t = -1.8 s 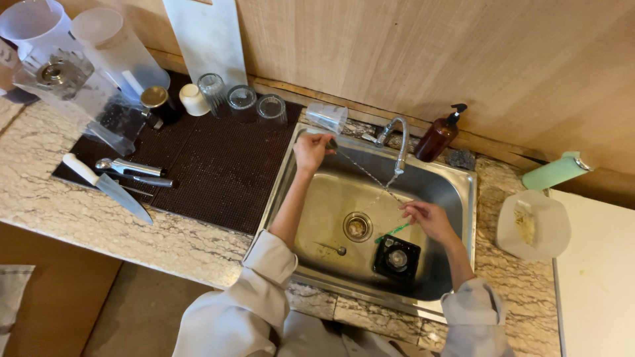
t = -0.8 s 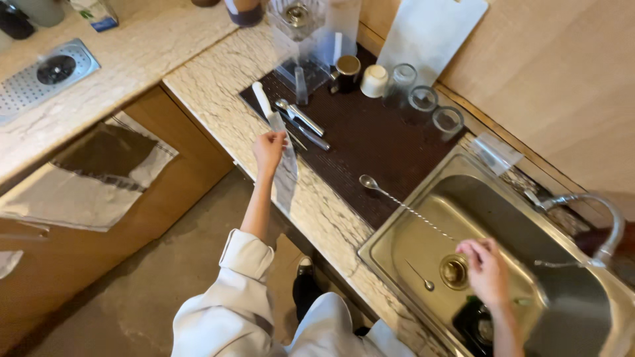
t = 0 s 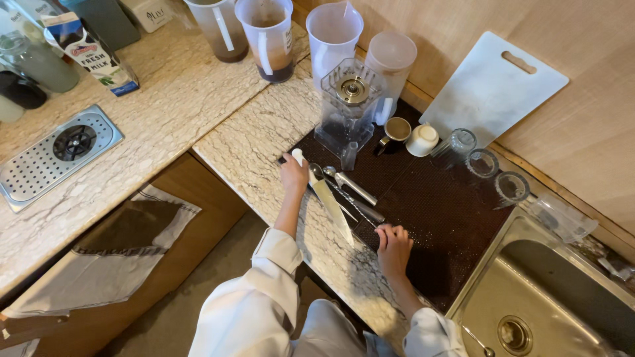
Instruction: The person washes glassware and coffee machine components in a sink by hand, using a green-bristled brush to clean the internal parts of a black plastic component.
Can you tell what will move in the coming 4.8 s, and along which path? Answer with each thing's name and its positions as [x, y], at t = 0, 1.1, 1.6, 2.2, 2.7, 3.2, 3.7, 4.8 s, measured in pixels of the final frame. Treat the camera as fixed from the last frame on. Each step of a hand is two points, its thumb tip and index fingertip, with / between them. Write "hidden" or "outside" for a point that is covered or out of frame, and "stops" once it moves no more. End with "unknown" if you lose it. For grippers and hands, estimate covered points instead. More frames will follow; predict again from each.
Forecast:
black square blender lid: outside outside outside outside outside [585, 348] outside outside
clear round blender lid cap: outside outside outside outside outside [589, 349] outside hidden
left hand: [305, 159]/[289, 157] [295, 155]/[271, 153] [351, 192]/[339, 192] [432, 292]/[419, 285] [497, 302]/[480, 295] [544, 314]/[525, 308] [594, 317]/[570, 307] [570, 301]/[555, 295]
right hand: [378, 230]/[378, 234] [457, 261]/[455, 259] outside outside outside/[593, 355] [599, 352]/[589, 346] outside outside

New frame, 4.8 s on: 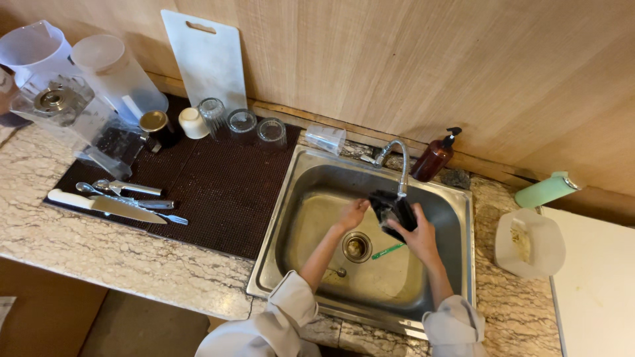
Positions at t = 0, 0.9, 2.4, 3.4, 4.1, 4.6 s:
black square blender lid: [394, 213] [389, 219] [379, 218] [388, 226] [359, 222] [383, 206]
clear round blender lid cap: hidden [394, 220] hidden [311, 248] stops
green toothbrush: [388, 251] [388, 251] [388, 251] [388, 251] [388, 251] [401, 245]
left hand: [370, 199]/[367, 201] [381, 218]/[387, 226] [348, 220]/[333, 223] [371, 200]/[381, 216] [342, 204]/[335, 211] [349, 195]/[358, 213]
right hand: [386, 222]/[402, 210] [412, 209]/[401, 210] [398, 210]/[402, 212] [400, 219]/[397, 227] [405, 245]/[407, 256] [387, 250]/[390, 256]

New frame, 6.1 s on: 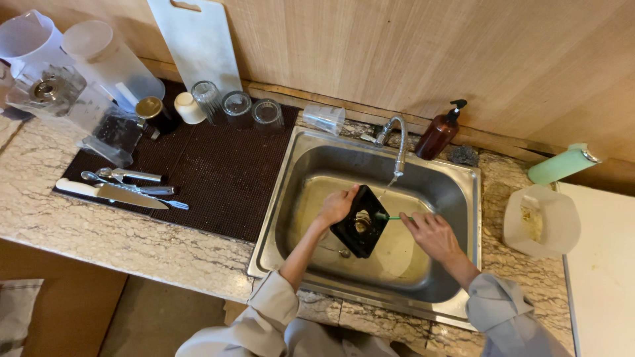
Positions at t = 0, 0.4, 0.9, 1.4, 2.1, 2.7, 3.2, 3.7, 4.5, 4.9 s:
black square blender lid: [361, 221] [363, 214] [361, 212] [365, 207] [369, 203] [370, 203] [373, 203] [366, 191] [372, 228] [370, 226]
green toothbrush: [397, 217] [390, 224] [393, 225] [388, 224] [391, 230] [391, 234] [384, 241] [420, 236] [407, 223] [404, 218]
left hand: [360, 184]/[354, 203] [362, 182]/[357, 196] [358, 186]/[355, 199] [354, 182]/[354, 193] [357, 180]/[359, 187] [362, 179]/[359, 184] [362, 181]/[360, 191] [366, 196]/[355, 193] [369, 193]/[363, 209] [374, 189]/[365, 206]
right hand: [416, 223]/[403, 215] [397, 230]/[394, 225] [402, 238]/[395, 232] [390, 240]/[386, 234] [399, 240]/[393, 231] [396, 242]/[388, 232] [384, 243]/[378, 236] [415, 242]/[413, 242] [403, 213]/[402, 211] [406, 210]/[408, 211]

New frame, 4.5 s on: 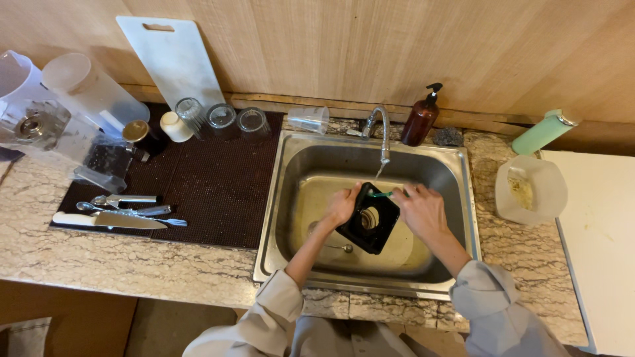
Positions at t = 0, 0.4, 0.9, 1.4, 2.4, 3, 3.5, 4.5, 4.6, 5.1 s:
black square blender lid: [369, 218] [367, 216] [366, 202] [380, 208] [383, 176] [370, 167] [389, 182] [375, 187] [378, 187] [392, 177]
green toothbrush: [388, 194] [390, 192] [389, 195] [406, 191] [387, 209] [397, 207] [407, 239] [384, 235] stops
left hand: [361, 184]/[358, 201] [366, 179]/[360, 198] [367, 171]/[358, 188] [381, 170]/[374, 188] [363, 168]/[361, 164] [354, 165]/[353, 160] [365, 187]/[367, 184] [350, 183]/[348, 168] [348, 185]/[350, 169] [371, 182]/[365, 176]
right hand: [397, 198]/[395, 197] [399, 195]/[401, 196] [391, 199]/[391, 206] [418, 198]/[422, 202] [395, 214]/[395, 223] [407, 217]/[410, 219] [415, 241]/[416, 233] [393, 201]/[397, 183] [391, 208]/[396, 186] [400, 203]/[394, 197]

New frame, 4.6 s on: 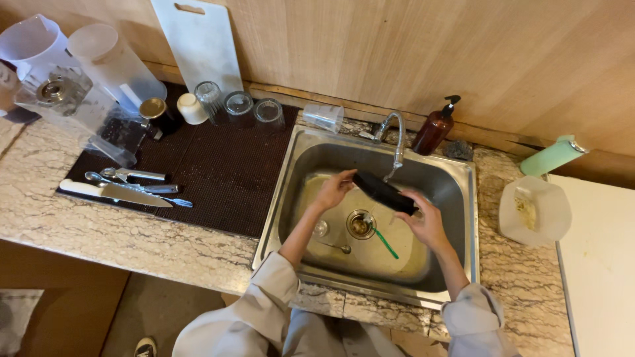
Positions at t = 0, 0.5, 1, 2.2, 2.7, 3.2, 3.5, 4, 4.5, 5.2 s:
black square blender lid: [383, 192] [398, 184] [383, 201] [143, 145] [60, 153] [88, 155] [100, 156] [76, 145] stops
small metal spoon: [336, 246] [336, 246] [336, 246] [336, 246] [336, 246] [336, 246] [336, 246] [336, 246] [338, 251] [371, 186]
left hand: [354, 187]/[357, 172] [377, 187]/[372, 180] [367, 208]/[356, 195] [141, 159]/[126, 164] [42, 162]/[33, 161] [67, 154]/[57, 144] [82, 156]/[66, 141] [28, 169]/outside [61, 175]/[50, 158] [205, 171]/[214, 160]
right hand: [395, 214]/[402, 192] [405, 210]/[399, 203] [394, 210]/[413, 195] [351, 226]/[351, 218] [343, 228]/[343, 221] [346, 234]/[346, 228] [349, 237]/[350, 229] [344, 252]/[346, 247] [349, 251]/[346, 242] [383, 188]/[384, 189]

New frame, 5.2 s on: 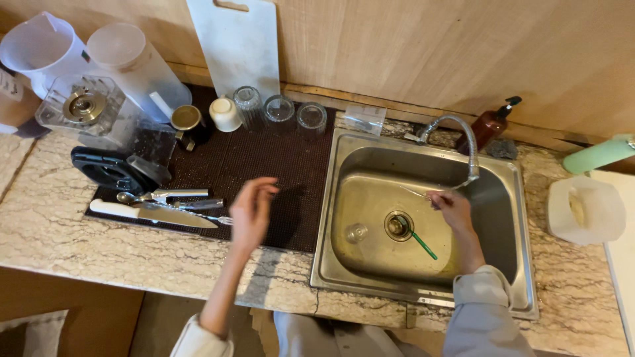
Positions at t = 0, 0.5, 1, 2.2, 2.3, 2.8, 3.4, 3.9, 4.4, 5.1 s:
clear round blender lid cap: [356, 233] [356, 233] [356, 233] [356, 233] [356, 233] [356, 233] [356, 233] [417, 201] [444, 200] [446, 199]
small metal spoon: [417, 192] [429, 186] [455, 198] [371, 198] [344, 197] [175, 205] stops
left hand: [265, 195]/[276, 184] [434, 200]/[430, 192] [451, 194]/[445, 191] [354, 197]/[350, 194] [334, 199]/[328, 196] [175, 205]/[173, 204] [177, 202]/[176, 202] [209, 198]/[203, 200] [256, 186]/[251, 189] [270, 187]/[267, 188]
right hand: [430, 194]/[431, 195] [442, 203]/[444, 195] [464, 214]/[465, 208] [385, 201]/[387, 197] [358, 198]/[359, 195] [322, 208]/[314, 194] [364, 248]/[366, 222] [405, 207]/[416, 195] [432, 203]/[453, 194] [429, 204]/[455, 188]

